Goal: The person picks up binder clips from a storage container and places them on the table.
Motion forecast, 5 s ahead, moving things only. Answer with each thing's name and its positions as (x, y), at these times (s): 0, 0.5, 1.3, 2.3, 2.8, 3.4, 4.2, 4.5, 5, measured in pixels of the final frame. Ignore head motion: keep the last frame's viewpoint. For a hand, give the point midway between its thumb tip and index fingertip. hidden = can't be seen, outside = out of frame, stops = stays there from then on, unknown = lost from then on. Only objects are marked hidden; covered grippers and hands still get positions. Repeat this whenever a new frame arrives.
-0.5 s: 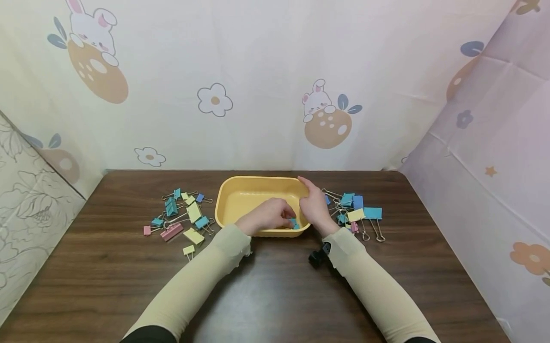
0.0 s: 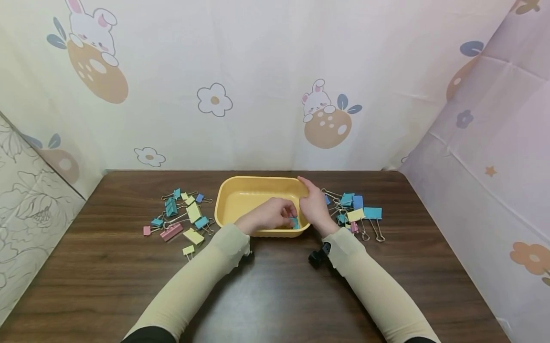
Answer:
small teal binder clip: (294, 220) (294, 212) (247, 185) (210, 204) stops
left hand: (304, 223) (305, 215) (257, 186) (216, 203) (217, 201) (257, 196) (306, 224) stops

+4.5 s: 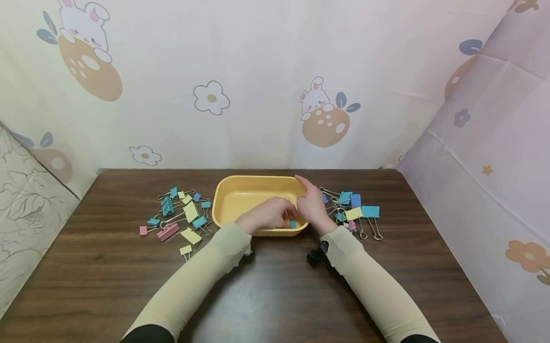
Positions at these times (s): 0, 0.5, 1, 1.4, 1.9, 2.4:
small teal binder clip: (293, 224) (293, 222) (287, 212) (255, 201) (195, 219) (173, 244)
left hand: (302, 224) (302, 223) (294, 213) (263, 204) (202, 221) (181, 247)

